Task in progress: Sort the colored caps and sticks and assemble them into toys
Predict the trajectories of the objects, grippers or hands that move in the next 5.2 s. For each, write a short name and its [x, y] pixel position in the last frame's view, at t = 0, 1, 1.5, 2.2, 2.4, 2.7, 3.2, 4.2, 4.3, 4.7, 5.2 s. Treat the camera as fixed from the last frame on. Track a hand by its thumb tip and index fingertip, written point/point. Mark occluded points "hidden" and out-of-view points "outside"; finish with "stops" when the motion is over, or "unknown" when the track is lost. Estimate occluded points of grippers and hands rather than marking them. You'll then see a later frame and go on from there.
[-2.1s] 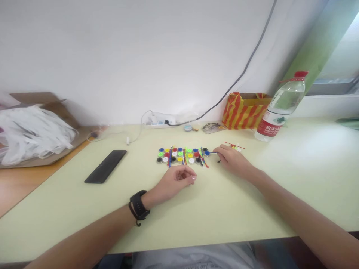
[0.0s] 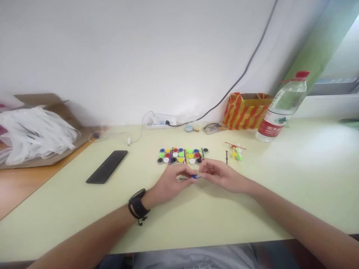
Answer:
blue stick: [191, 178] [198, 178] [198, 174] [198, 179] [196, 175] [197, 175] [198, 177] [197, 173] [198, 176] [197, 178] [197, 170]
left hand: [196, 181]/[197, 177] [195, 174]/[194, 170] [195, 174]/[194, 170] [197, 180]/[197, 171] [195, 173]/[194, 168] stops
right hand: [201, 176]/[201, 176] [208, 169]/[202, 153] [208, 161]/[215, 179] [199, 178]/[206, 184] [203, 174]/[199, 165] [204, 173]/[205, 162] [200, 175]/[204, 175] [206, 169]/[220, 180] [204, 171]/[213, 177] [201, 176]/[202, 174] [205, 171]/[202, 159]

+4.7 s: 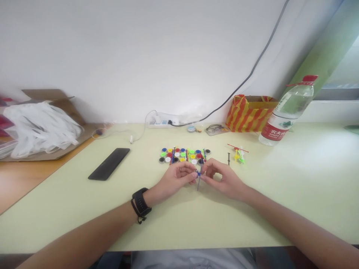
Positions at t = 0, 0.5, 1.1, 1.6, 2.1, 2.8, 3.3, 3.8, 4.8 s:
blue stick: [199, 179] [199, 171] [200, 176] [199, 173] [197, 175] [199, 179] [198, 177] stops
right hand: [203, 177]/[204, 175] [207, 172]/[205, 160] [203, 173]/[205, 172] [207, 171]/[204, 158] [209, 175]/[215, 184] [202, 178]/[201, 175] [205, 171]/[205, 149] [208, 169]/[213, 173] [201, 178]/[202, 176]

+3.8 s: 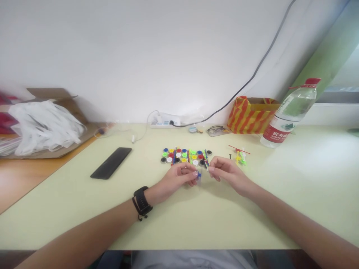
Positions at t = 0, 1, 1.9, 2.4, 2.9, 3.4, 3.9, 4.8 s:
blue cap: [199, 175] [201, 176] [234, 138] [224, 153] stops
blue stick: [201, 176] [202, 174] [233, 135] [223, 153] [226, 152] stops
black stick: [230, 156] [230, 156] [230, 156] [230, 156] [231, 165] [230, 149] [226, 151] [229, 141]
left hand: [200, 174]/[198, 174] [201, 176]/[198, 174] [202, 180]/[200, 180] [202, 181]/[201, 182] [202, 182]/[200, 182] [202, 182]/[201, 182] [202, 182]/[201, 182] [213, 171]/[215, 155]
right hand: [210, 169]/[214, 174] [202, 178]/[204, 176] [237, 141]/[235, 140] [228, 158]/[228, 159] [234, 162]/[231, 164] [229, 151]/[227, 150] [224, 151]/[220, 150] [229, 144]/[223, 142]

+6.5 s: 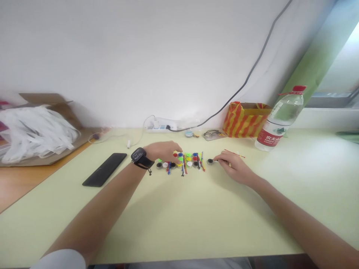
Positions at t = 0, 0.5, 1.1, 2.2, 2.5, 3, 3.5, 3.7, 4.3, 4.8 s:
black stick: [219, 161] [214, 174] [205, 177] [193, 188] [195, 183] [196, 185] [203, 179] [203, 178] [204, 178] [204, 174]
black cap: [210, 161] [208, 179] [199, 192] [199, 184] [199, 183] [200, 181] [200, 177] [200, 178] [203, 173] [201, 169]
left hand: [182, 163]/[181, 152] [203, 185]/[203, 179] [211, 190]/[203, 186] [202, 182]/[203, 178] [202, 181]/[202, 177] [204, 178]/[201, 177] [206, 184]/[203, 174] [206, 184]/[204, 176] [206, 178]/[204, 173] [203, 174]/[200, 168]
right hand: [220, 161]/[214, 163] [221, 170]/[217, 177] [207, 176]/[209, 175] [207, 183]/[205, 182] [205, 182]/[203, 183] [209, 182]/[206, 184] [209, 180]/[206, 182] [209, 181]/[206, 180] [210, 168]/[206, 165] [211, 169]/[208, 158]

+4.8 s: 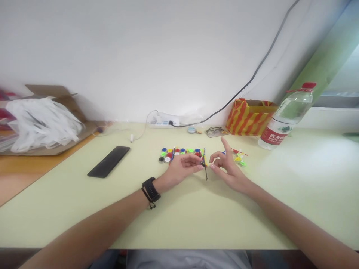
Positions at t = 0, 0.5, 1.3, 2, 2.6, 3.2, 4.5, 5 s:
right hand: [213, 165]/[211, 154] [211, 166]/[213, 166] [215, 160]/[213, 166] [208, 169]/[209, 166] [224, 153]/[233, 178] [210, 165]/[205, 160] [208, 170]/[209, 167] [212, 166]/[210, 149]

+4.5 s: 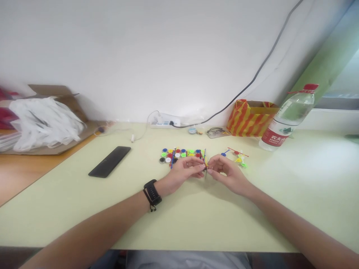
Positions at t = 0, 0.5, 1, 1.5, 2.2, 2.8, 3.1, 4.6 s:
black stick: [206, 170] [207, 169] [207, 169] [208, 172] [206, 166] [207, 169] [209, 175] [217, 172]
black cap: [205, 168] [204, 164] [205, 164] [205, 166] [205, 166] [206, 166] [206, 168] [221, 172]
left hand: [206, 167]/[205, 165] [207, 169]/[204, 163] [206, 168]/[204, 162] [207, 169]/[205, 164] [206, 168]/[205, 163] [207, 169]/[205, 165] [208, 174]/[206, 168] [208, 186]/[208, 188]
right hand: [209, 171]/[210, 168] [213, 167]/[211, 150] [224, 155]/[229, 181] [210, 168]/[212, 166] [217, 164]/[216, 177] [210, 169]/[211, 166] [209, 170]/[208, 166] [219, 173]/[214, 177]

